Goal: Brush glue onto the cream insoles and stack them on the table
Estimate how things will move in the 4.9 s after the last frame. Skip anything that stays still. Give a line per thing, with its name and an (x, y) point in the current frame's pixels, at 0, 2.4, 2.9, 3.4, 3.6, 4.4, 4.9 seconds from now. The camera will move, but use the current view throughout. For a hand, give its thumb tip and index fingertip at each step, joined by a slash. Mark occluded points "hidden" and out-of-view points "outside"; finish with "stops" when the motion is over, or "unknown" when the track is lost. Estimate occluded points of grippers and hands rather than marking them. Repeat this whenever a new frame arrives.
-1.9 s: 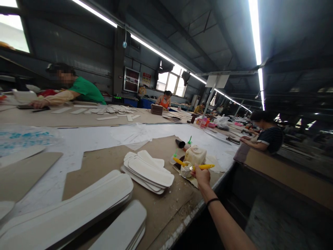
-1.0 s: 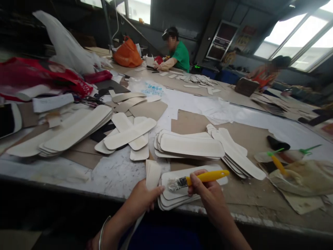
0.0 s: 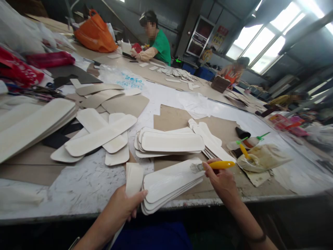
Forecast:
yellow-handled glue brush: (213, 165) hidden hidden (205, 177) (178, 177) (153, 173) (153, 177)
bundle of white fabric strips: (134, 181) hidden hidden (123, 182) (129, 180) (133, 175) (138, 170)
white fabric strip: hidden hidden hidden (198, 186) (195, 198) (176, 186) (177, 189)

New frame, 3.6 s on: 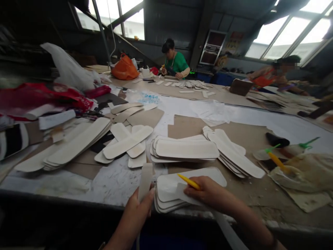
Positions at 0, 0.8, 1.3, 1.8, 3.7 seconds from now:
yellow-handled glue brush: (190, 183) (168, 177) (167, 181) (214, 183) (238, 180)
bundle of white fabric strips: (146, 181) (149, 176) (154, 173) (151, 174) (149, 174)
cream insole: (187, 183) (187, 183) (187, 183) (187, 183) (195, 188)
white fabric strip: (208, 206) (189, 193) (190, 196) (184, 188) (191, 189)
left hand: (155, 187)/(154, 187) (160, 185)/(158, 186) stops
right hand: (187, 191)/(193, 196) (170, 186)/(173, 185) (167, 188)/(172, 186) (211, 189)/(213, 192) (222, 179)/(228, 191)

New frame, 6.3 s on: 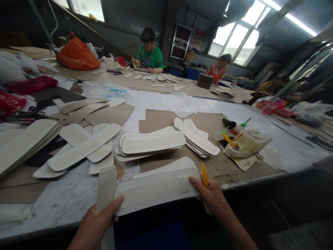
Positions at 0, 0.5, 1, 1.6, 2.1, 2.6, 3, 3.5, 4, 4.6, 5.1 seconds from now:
yellow-handled glue brush: (205, 180) (206, 179) (205, 177) (206, 180) (203, 184) (202, 188) (206, 188) (228, 176) (229, 155) (165, 175) (177, 172)
bundle of white fabric strips: (106, 190) (108, 189) (104, 191) (101, 191) (100, 193) (102, 190) (99, 190) (107, 185) (114, 181) (126, 179) (126, 181)
cream insole: (157, 192) (162, 192) (164, 189) (163, 190) (161, 195) (159, 196) (152, 197) (185, 163) (196, 137) stops
white fabric strip: (157, 191) (162, 191) (164, 189) (163, 188) (161, 194) (159, 195) (152, 196) (185, 163) (196, 137) stops
left hand: (127, 196)/(123, 198) (124, 192)/(123, 203) (123, 198)/(118, 205) (121, 194)/(118, 203) (120, 192)/(125, 188) (119, 190)/(124, 188) (118, 193)/(119, 191) unknown
right hand: (191, 177)/(196, 187) (192, 178)/(196, 190) (191, 177)/(197, 191) (191, 180)/(195, 193) (189, 184)/(192, 195) (187, 185)/(190, 198) (196, 178)/(191, 192) (215, 167)/(216, 178) (218, 150)/(216, 156) (149, 177)/(153, 178) (165, 172)/(168, 173)

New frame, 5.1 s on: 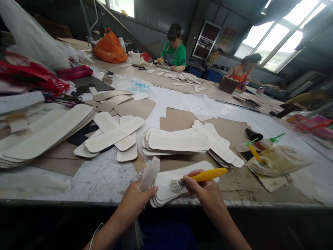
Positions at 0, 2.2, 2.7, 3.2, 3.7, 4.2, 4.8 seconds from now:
yellow-handled glue brush: (202, 177) hidden hidden (230, 185) (172, 174) (164, 173) (192, 171)
bundle of white fabric strips: (149, 175) hidden hidden (168, 220) (148, 175) (146, 172) (150, 171)
white fabric strip: hidden hidden hidden (200, 222) (196, 193) (181, 186) (180, 181)

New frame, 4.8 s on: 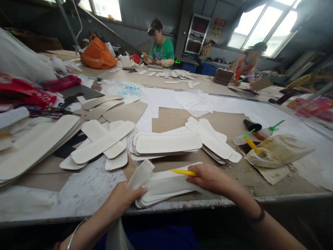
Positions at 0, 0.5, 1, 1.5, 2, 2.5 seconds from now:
yellow-handled glue brush: (185, 172) (198, 168) (196, 168) (210, 162) (216, 167) (232, 172)
bundle of white fabric strips: (139, 176) (141, 177) (141, 179) (141, 180) (144, 179) (121, 178)
cream insole: (174, 182) (174, 182) (174, 182) (174, 182) (181, 182) (186, 182)
white fabric strip: (172, 184) (173, 182) (172, 182) (176, 182) (180, 182) (186, 181)
left hand: (148, 188)/(145, 189) (148, 187)/(142, 192) (148, 186)/(141, 193) (147, 188)/(141, 190) (149, 189)/(145, 190) (134, 184)/(135, 182)
right hand: (189, 179)/(191, 181) (203, 170)/(205, 172) (206, 170)/(203, 172) (214, 166)/(215, 169) (212, 169)/(217, 177) (214, 174)/(218, 179)

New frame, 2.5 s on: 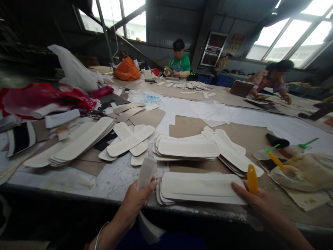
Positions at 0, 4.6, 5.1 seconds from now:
yellow-handled glue brush: (253, 184) (305, 172) (304, 177)
cream insole: (203, 188) (230, 150) (230, 150)
white fabric strip: (203, 187) (230, 150) (230, 150)
right hand: (233, 183)/(237, 191) (298, 170)/(298, 175) (303, 179)/(294, 177)

